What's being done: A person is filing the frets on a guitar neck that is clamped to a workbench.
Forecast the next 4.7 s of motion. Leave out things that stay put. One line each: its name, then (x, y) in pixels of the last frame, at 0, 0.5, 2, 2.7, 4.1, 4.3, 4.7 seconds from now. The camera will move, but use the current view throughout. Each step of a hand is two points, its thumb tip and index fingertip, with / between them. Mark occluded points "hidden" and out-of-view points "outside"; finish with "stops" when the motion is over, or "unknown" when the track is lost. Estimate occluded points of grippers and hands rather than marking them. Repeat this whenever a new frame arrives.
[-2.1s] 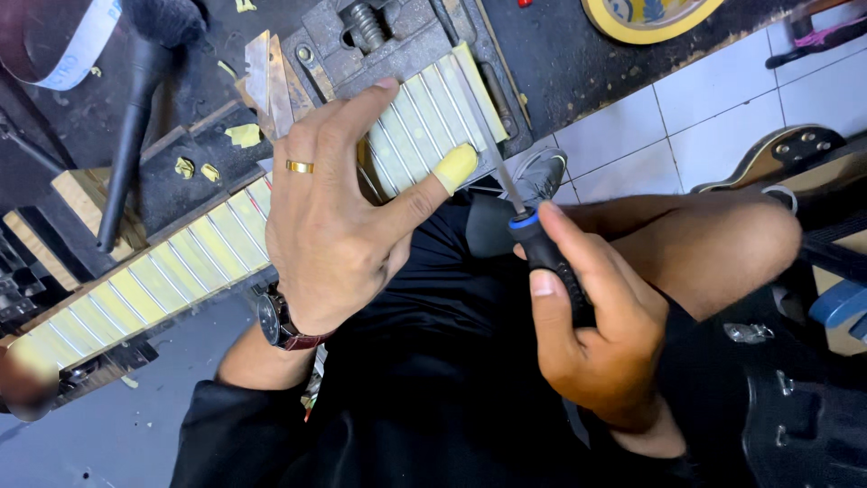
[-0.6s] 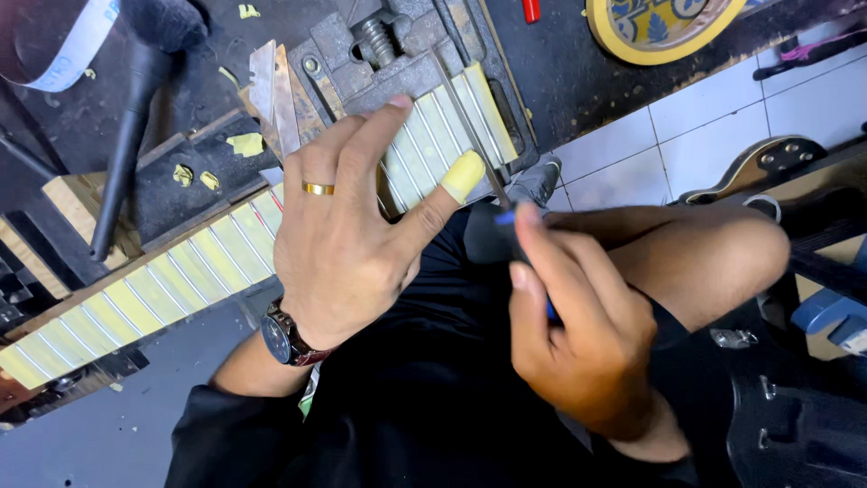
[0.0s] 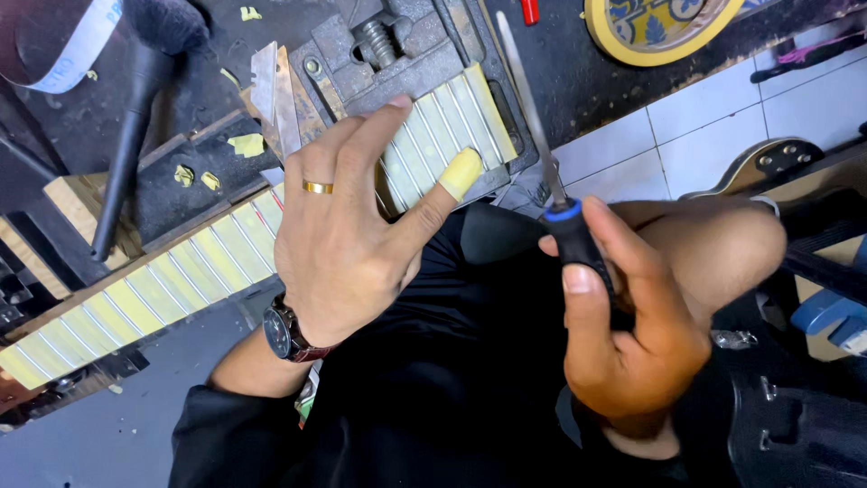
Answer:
fret file with black and blue handle: (557, 191) (525, 254) (513, 226) (532, 263) (526, 240) (534, 275) (522, 233)
left hand: (455, 188)/(400, 113) (447, 189)/(410, 137) (413, 180)/(461, 156) (435, 179)/(435, 147) (437, 187)/(461, 171) (456, 189)/(433, 148) (440, 191)/(463, 184)
right hand: (578, 258)/(583, 207) (556, 316)/(560, 272) (545, 291)/(543, 231) (560, 317)/(563, 266) (551, 301)/(555, 247) (553, 326)/(561, 282) (555, 292)/(552, 238)

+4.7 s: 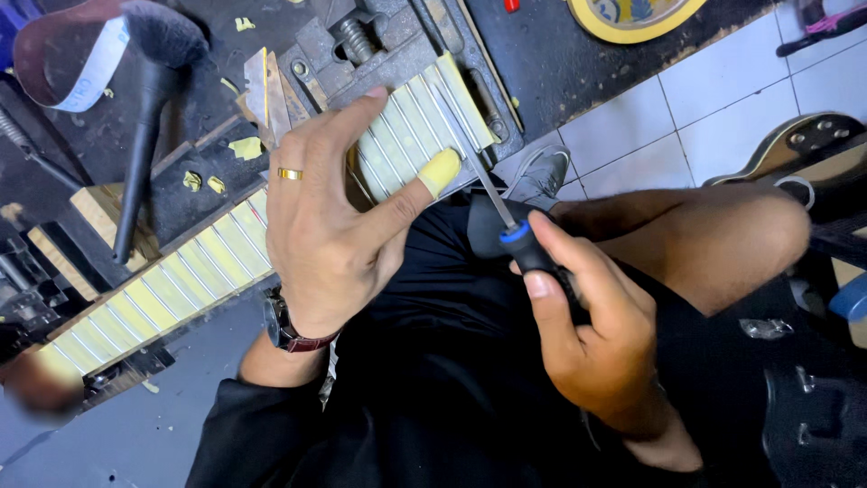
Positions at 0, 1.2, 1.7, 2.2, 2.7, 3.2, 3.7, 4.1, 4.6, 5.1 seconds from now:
fret file with black and blue handle: (505, 216) (520, 263) (520, 265) (510, 242) (736, 293) (643, 251) (578, 221) (520, 238) (513, 233) (529, 208)
left hand: (420, 178)/(439, 169) (412, 172)/(444, 157) (447, 180)/(382, 102) (436, 166)/(372, 100) (405, 155)/(407, 148) (416, 171)/(409, 141) (419, 165)/(427, 141) (436, 177)/(429, 153) (429, 171)/(445, 147) (433, 168)/(430, 128)
right hand: (540, 272)/(536, 220) (533, 309)/(527, 280) (531, 313)/(538, 273) (522, 297)/(531, 254) (645, 353)/(729, 261) outside/(813, 391) (602, 314)/(629, 230) (554, 301)/(551, 246) (540, 292)/(533, 238) (571, 268)/(569, 211)

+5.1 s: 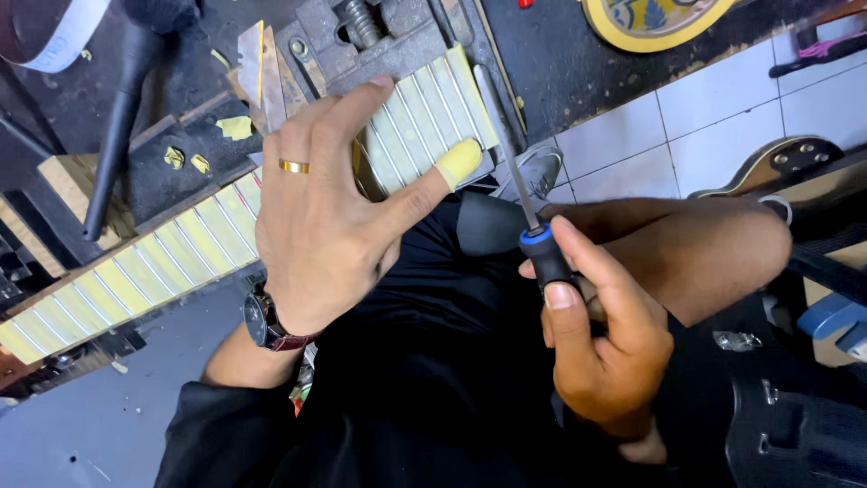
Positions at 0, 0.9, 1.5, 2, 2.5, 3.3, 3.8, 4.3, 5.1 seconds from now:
fret file with black and blue handle: (530, 216) (493, 167) (714, 293) (648, 325) (297, 384) (283, 404) (364, 365) (561, 254) (503, 254)
left hand: (434, 167)/(436, 125) (440, 174)/(426, 123) (410, 164)/(407, 167) (424, 179)/(418, 136) (410, 204)/(391, 116) (420, 190)/(375, 120) (401, 172)/(363, 90) (388, 205)/(341, 136) (407, 186)/(368, 128)
right hand: (568, 280)/(570, 221) (527, 241)/(523, 183) (663, 334)/(720, 303) (603, 357)/(649, 308) (358, 377)/(334, 363) (329, 387)/(319, 373) (366, 381)/(364, 364) (530, 307)/(546, 278) (525, 324)/(534, 268)

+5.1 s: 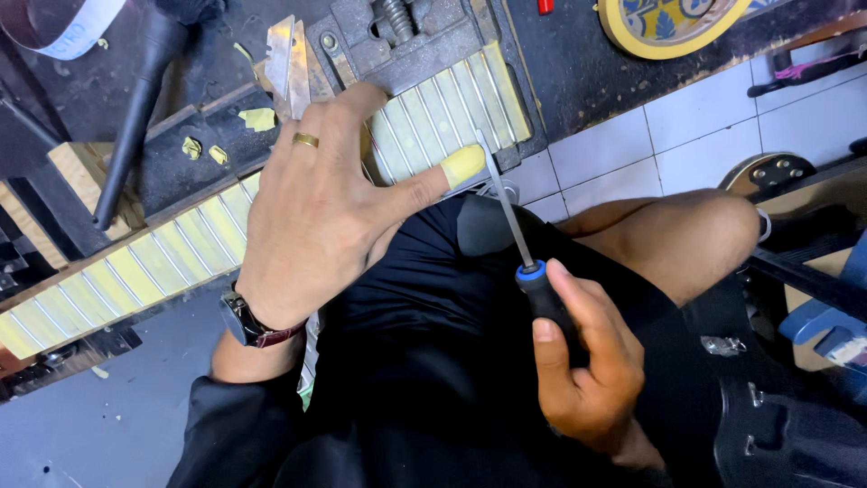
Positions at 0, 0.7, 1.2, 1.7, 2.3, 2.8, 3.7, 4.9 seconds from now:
fret file with black and blue handle: (524, 252) (517, 235) (499, 188) (487, 159) (507, 206) (517, 234) (506, 193) (514, 226)
left hand: (436, 185)/(400, 127) (422, 161)/(468, 145) (396, 162)/(460, 140) (411, 162)/(462, 136) (416, 165)/(461, 131) (409, 167)/(456, 132) (416, 169)/(456, 128) (411, 171)/(462, 152)
right hand: (547, 320)/(554, 266) (528, 294)/(535, 251) (513, 259)/(516, 213) (504, 235)/(503, 186) (526, 266)/(522, 219) (530, 294)/(531, 244) (535, 261)/(529, 202) (527, 285)/(534, 238)

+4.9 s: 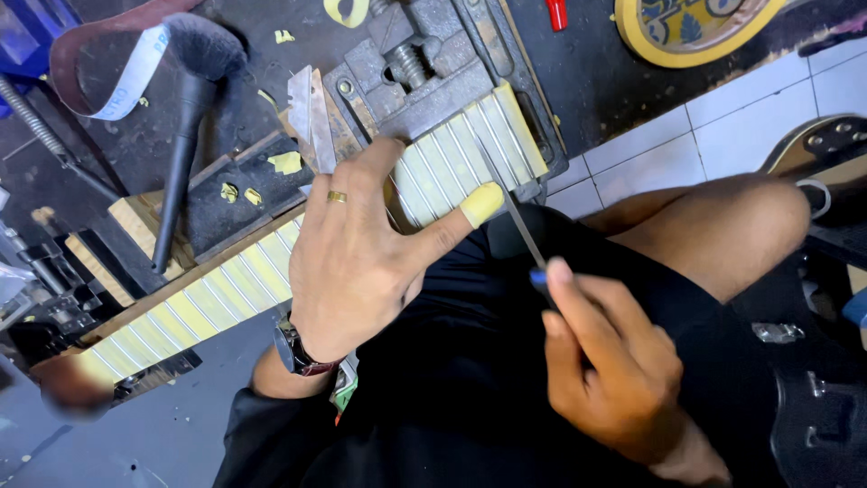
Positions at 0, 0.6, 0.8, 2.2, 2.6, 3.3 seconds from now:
fret file with black and blue handle: (535, 256) (500, 186) (548, 281) (551, 282) (533, 243) (535, 236)
left hand: (431, 202)/(479, 187) (413, 200)/(477, 186) (434, 201)/(476, 180) (424, 195)/(480, 188) stops
right hand: (552, 314)/(556, 269) (537, 259)/(529, 195) (569, 336)/(566, 279) (570, 336)/(569, 282) (562, 303)/(557, 242) (569, 302)/(565, 242)

